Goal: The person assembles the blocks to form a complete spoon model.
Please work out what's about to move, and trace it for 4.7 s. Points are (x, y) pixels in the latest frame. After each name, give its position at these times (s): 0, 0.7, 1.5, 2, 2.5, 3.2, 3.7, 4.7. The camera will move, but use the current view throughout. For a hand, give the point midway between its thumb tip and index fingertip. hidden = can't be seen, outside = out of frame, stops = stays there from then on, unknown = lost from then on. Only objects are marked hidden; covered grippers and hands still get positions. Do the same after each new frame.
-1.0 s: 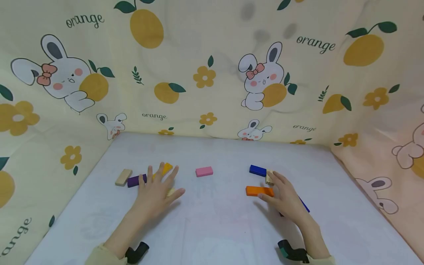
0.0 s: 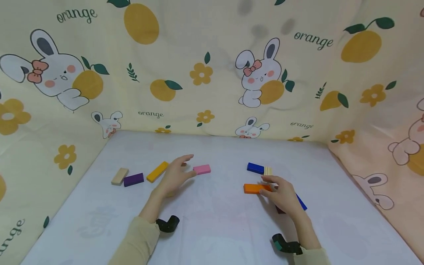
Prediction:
pink block: (202, 169) (202, 169) (203, 169) (202, 169) (202, 170) (202, 169) (206, 172) (214, 176)
long orange block: (258, 189) (258, 189) (257, 189) (253, 192) (246, 195) (240, 198) (237, 203) (227, 203)
right hand: (264, 183) (267, 187) (268, 188) (263, 195) (255, 199) (248, 203) (244, 208) (234, 208)

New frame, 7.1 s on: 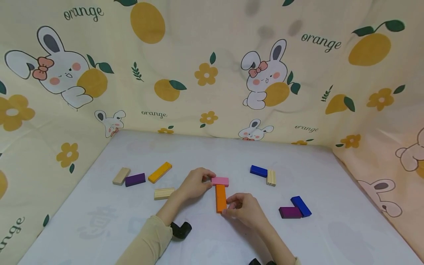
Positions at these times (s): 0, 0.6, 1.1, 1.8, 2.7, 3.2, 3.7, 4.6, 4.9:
purple block: (290, 213) (290, 213) (290, 213) (290, 213) (290, 213) (289, 213) (287, 213) (278, 216) (278, 216)
left hand: (218, 180) (220, 179) (225, 186) stops
right hand: (228, 207) (227, 207) (228, 207) (228, 206) (260, 196) (288, 206) (285, 209) (281, 208) (281, 213)

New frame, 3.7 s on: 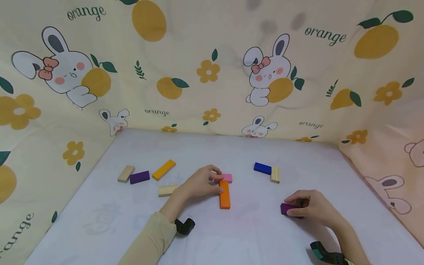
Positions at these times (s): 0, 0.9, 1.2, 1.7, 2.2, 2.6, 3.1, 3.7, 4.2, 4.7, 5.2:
purple block: (291, 210) (282, 213) (282, 213) (281, 212) (268, 203) (252, 209) (239, 218) (234, 219) (228, 219) stops
right hand: (289, 206) (285, 205) (285, 210) (283, 209) (270, 202) (253, 206) (241, 214) (237, 216) (233, 216) stops

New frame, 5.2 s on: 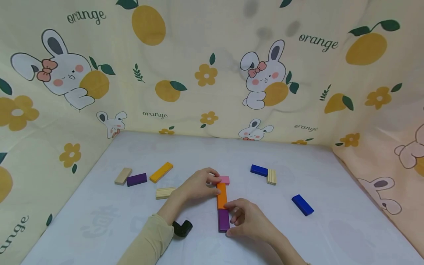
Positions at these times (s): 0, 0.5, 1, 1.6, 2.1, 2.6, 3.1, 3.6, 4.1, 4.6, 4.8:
right hand: (229, 218) (228, 218) (228, 218) (229, 218) (228, 218) (238, 212) (276, 197) (309, 198) (304, 204) stops

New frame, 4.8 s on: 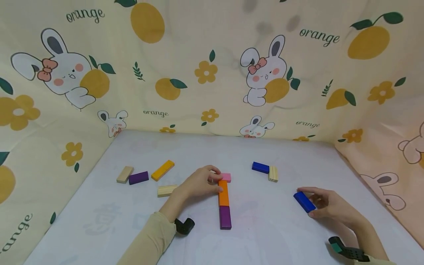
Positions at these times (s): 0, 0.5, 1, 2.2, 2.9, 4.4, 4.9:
blue block: (305, 202) (305, 202) (305, 203) (285, 202) (250, 210) (231, 241) (229, 241)
right hand: (307, 201) (306, 201) (307, 201) (289, 200) (254, 210) (236, 242) (236, 242)

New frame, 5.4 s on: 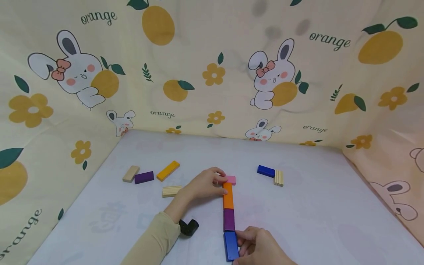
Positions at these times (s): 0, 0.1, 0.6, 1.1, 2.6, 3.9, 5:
left hand: (232, 185) (232, 185) (232, 186) (232, 186) (232, 185) (223, 171) (171, 170)
right hand: (237, 247) (238, 247) (237, 244) (237, 243) (233, 208) stops

